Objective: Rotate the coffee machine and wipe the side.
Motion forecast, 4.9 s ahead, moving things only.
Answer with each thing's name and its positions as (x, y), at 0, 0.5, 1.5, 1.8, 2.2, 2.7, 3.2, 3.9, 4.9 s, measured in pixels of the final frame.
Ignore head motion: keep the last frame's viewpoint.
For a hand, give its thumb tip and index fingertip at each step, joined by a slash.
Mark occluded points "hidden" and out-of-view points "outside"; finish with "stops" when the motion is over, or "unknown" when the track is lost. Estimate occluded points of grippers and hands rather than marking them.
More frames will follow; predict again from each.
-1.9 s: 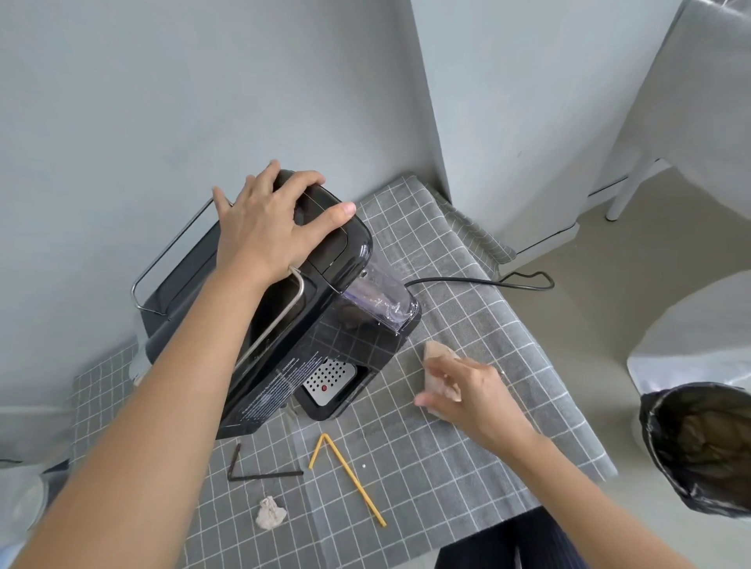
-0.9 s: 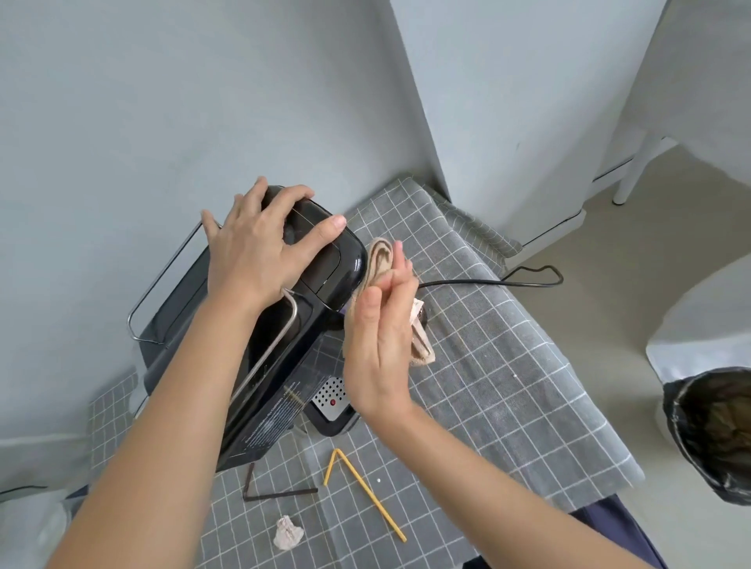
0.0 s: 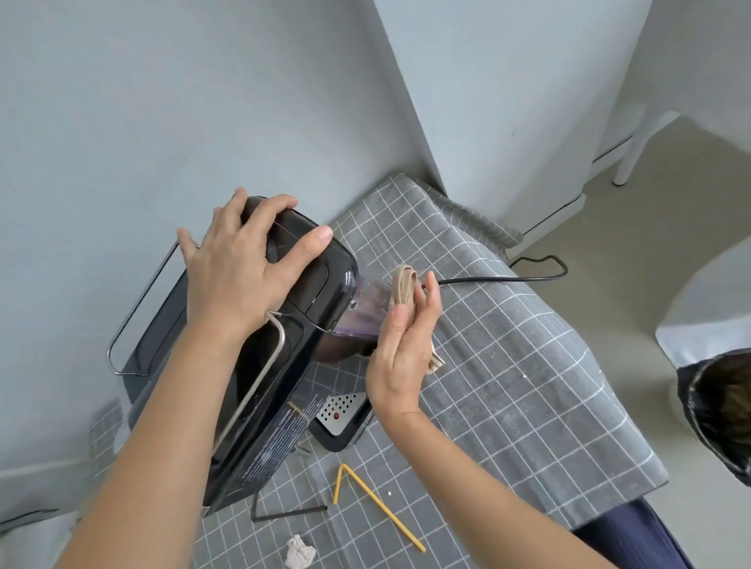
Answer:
beige rag: (411, 311) (423, 334) (408, 341) (436, 356) (429, 379) (438, 379) (446, 387) (456, 359) (451, 402)
left hand: (321, 227)/(295, 201) (319, 229)/(291, 200) (319, 231)/(292, 198) (321, 232)/(293, 198) (325, 235)/(294, 198) (316, 246)/(320, 211) (358, 302)/(326, 223) stops
right hand: (406, 303)/(419, 274) (413, 312)/(404, 286) (355, 313)/(366, 269) (422, 312)/(413, 296) (418, 333)/(424, 315) (453, 343)/(443, 330) (422, 345)/(415, 330) (425, 329)/(415, 303) (412, 372)/(404, 343)

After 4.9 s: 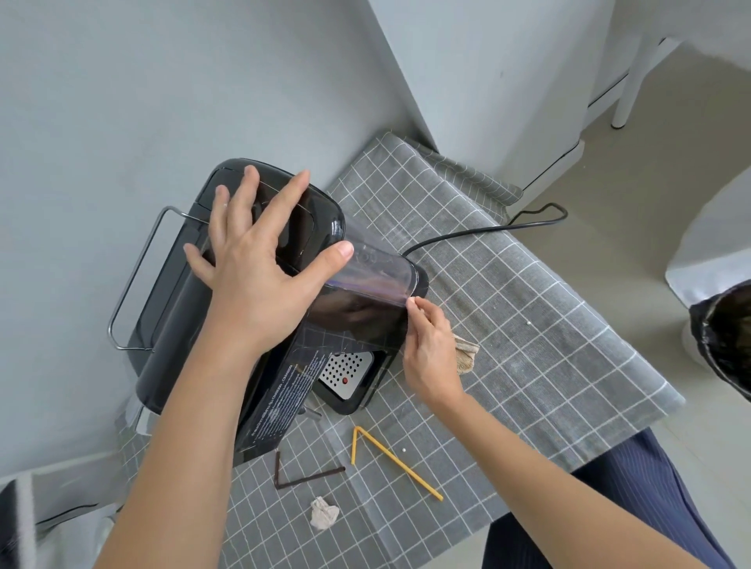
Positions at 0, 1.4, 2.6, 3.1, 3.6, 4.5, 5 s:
beige rag: (458, 352) (386, 285) (405, 315) (414, 277) (423, 359) (417, 365) (431, 423)
left hand: (349, 245)/(308, 167) (314, 212)/(305, 167) (317, 214)/(305, 171) (312, 211)/(306, 170) (300, 206)/(303, 167) (285, 201)/(303, 174) outside/(19, 339)
right hand: (416, 327)/(406, 300) (388, 275)/(392, 230) (411, 302)/(414, 296) (419, 261)/(409, 272) (443, 316)/(432, 333) (415, 336)/(403, 355) (331, 385)/(333, 412)

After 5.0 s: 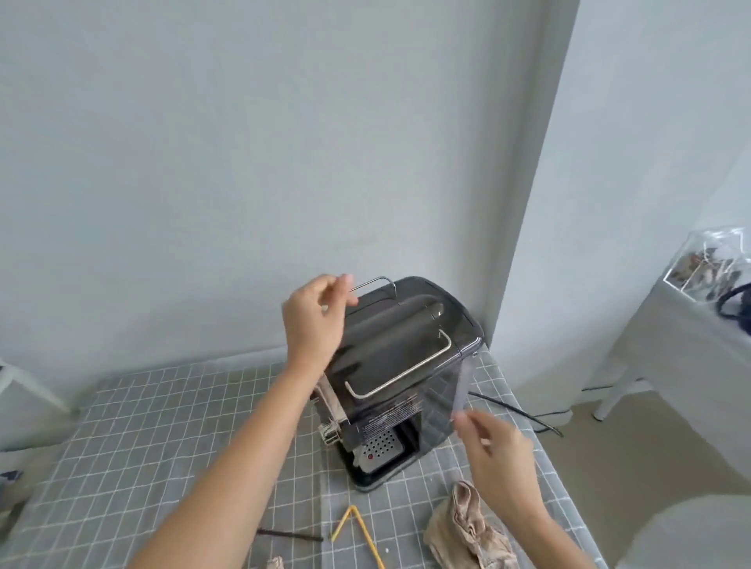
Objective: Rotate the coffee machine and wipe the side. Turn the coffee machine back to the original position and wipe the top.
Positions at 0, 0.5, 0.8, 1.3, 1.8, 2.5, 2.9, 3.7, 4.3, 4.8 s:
black coffee machine: (393, 375) (392, 376) (393, 374) (409, 339) (404, 333) stops
beige rag: (467, 534) (467, 534) (467, 534) (467, 534) (467, 534) (467, 534) (467, 534) (472, 504) (471, 417) (462, 272)
left hand: (349, 275)/(357, 292) (337, 293)/(342, 292) (338, 294)/(346, 304) (346, 298)/(352, 302) (344, 305)/(350, 309) (344, 301)/(351, 307) (344, 318)/(343, 312) (447, 498)/(431, 478) (426, 380)/(416, 395) (355, 312)/(346, 296)
right hand: (454, 416)/(446, 433) (415, 359)/(406, 376) (432, 353)/(422, 366) (464, 280)/(458, 291) (448, 274)/(445, 285) (451, 274)/(443, 287) (510, 427)/(504, 425) (484, 502)/(471, 483) (488, 438)/(473, 413) (444, 262)/(469, 241)

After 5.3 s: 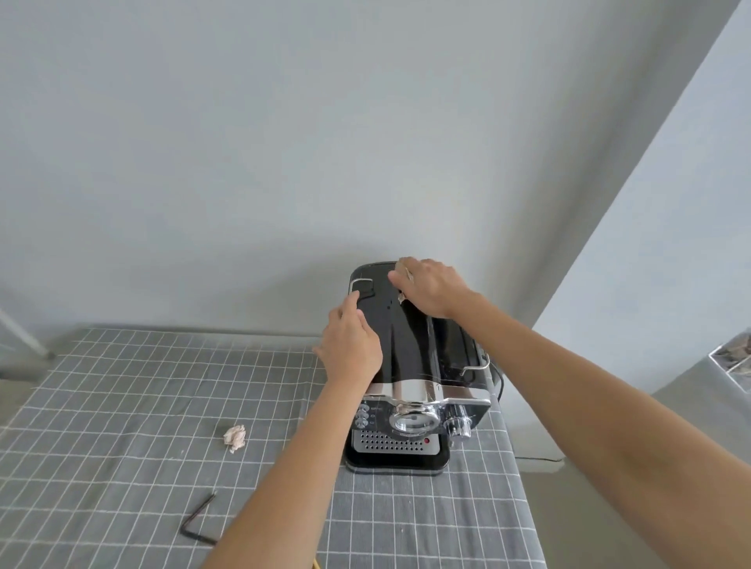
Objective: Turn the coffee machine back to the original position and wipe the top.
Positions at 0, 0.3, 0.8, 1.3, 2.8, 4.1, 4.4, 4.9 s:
beige rag: (411, 287) (416, 321) (431, 402) (404, 272) (479, 340) (439, 504) outside outside
left hand: (357, 311)/(355, 291) (352, 320)/(354, 292) (354, 321)/(359, 293) (350, 317)/(357, 287) (348, 319)/(348, 290) (345, 315)/(344, 295) (345, 313)/(343, 295) (347, 319)/(368, 322)
right hand: (394, 273)/(404, 283) (402, 316)/(416, 283) (434, 389)/(419, 370) (387, 265)/(396, 272) (433, 326)/(450, 352) (434, 503)/(439, 513) outside/(465, 561) (485, 397)/(494, 367)

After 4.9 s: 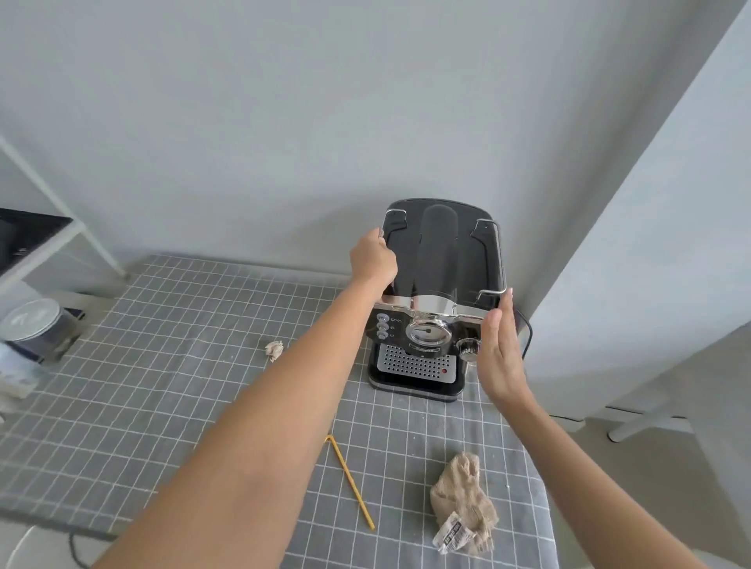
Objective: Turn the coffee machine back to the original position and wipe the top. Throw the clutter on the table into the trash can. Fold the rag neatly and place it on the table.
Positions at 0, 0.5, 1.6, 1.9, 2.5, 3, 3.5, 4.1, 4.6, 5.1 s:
yellow bent straw: (349, 476) (349, 476) (246, 448) (252, 452) outside outside outside hidden hidden hidden
dark brown bent straw: (241, 404) (241, 404) (256, 344) (294, 336) (447, 479) outside outside hidden hidden hidden
crumpled white tissue: hidden hidden (245, 461) (250, 463) outside outside outside hidden hidden hidden
left hand: (374, 242)/(392, 246) (382, 257)/(370, 232) (234, 359)/(240, 351) (286, 355)/(281, 335) (428, 504)/(425, 512) outside outside outside (410, 489)/(417, 473) (455, 512)/(451, 510)
right hand: (494, 311)/(507, 290) (483, 317)/(521, 291) (248, 475)/(264, 440) (258, 467)/(259, 449) outside outside outside outside (482, 517)/(470, 509) (492, 479)/(479, 462)

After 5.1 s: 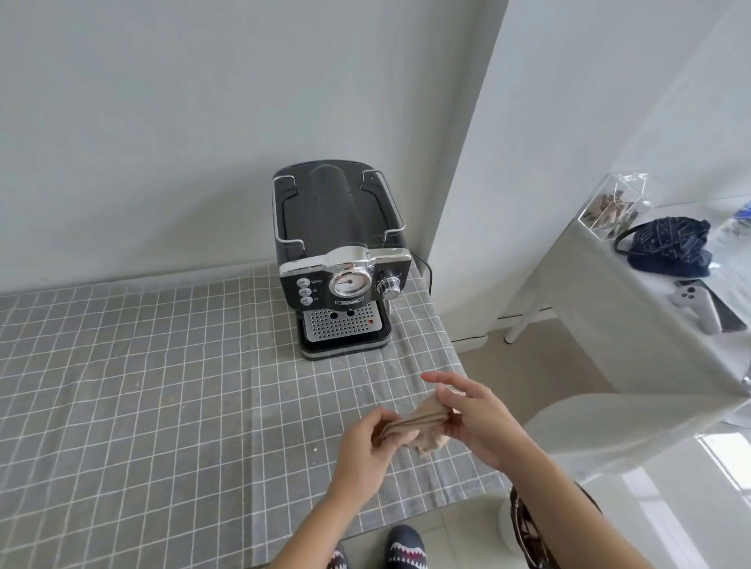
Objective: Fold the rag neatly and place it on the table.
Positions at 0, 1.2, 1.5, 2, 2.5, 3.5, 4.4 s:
beige rag: (422, 425) (444, 437) stops
left hand: (413, 428)/(408, 428) (440, 473)/(444, 466) (434, 504)/(437, 477) (433, 507)/(434, 480) (303, 459)/(299, 442) (311, 453)/(310, 460) (643, 471)/(643, 471)
right hand: (434, 389)/(420, 380) (493, 467)/(475, 457) (485, 456)/(463, 444) (465, 439)/(452, 436) (437, 351)/(430, 353) (455, 392)/(450, 401) (686, 503)/(675, 501)

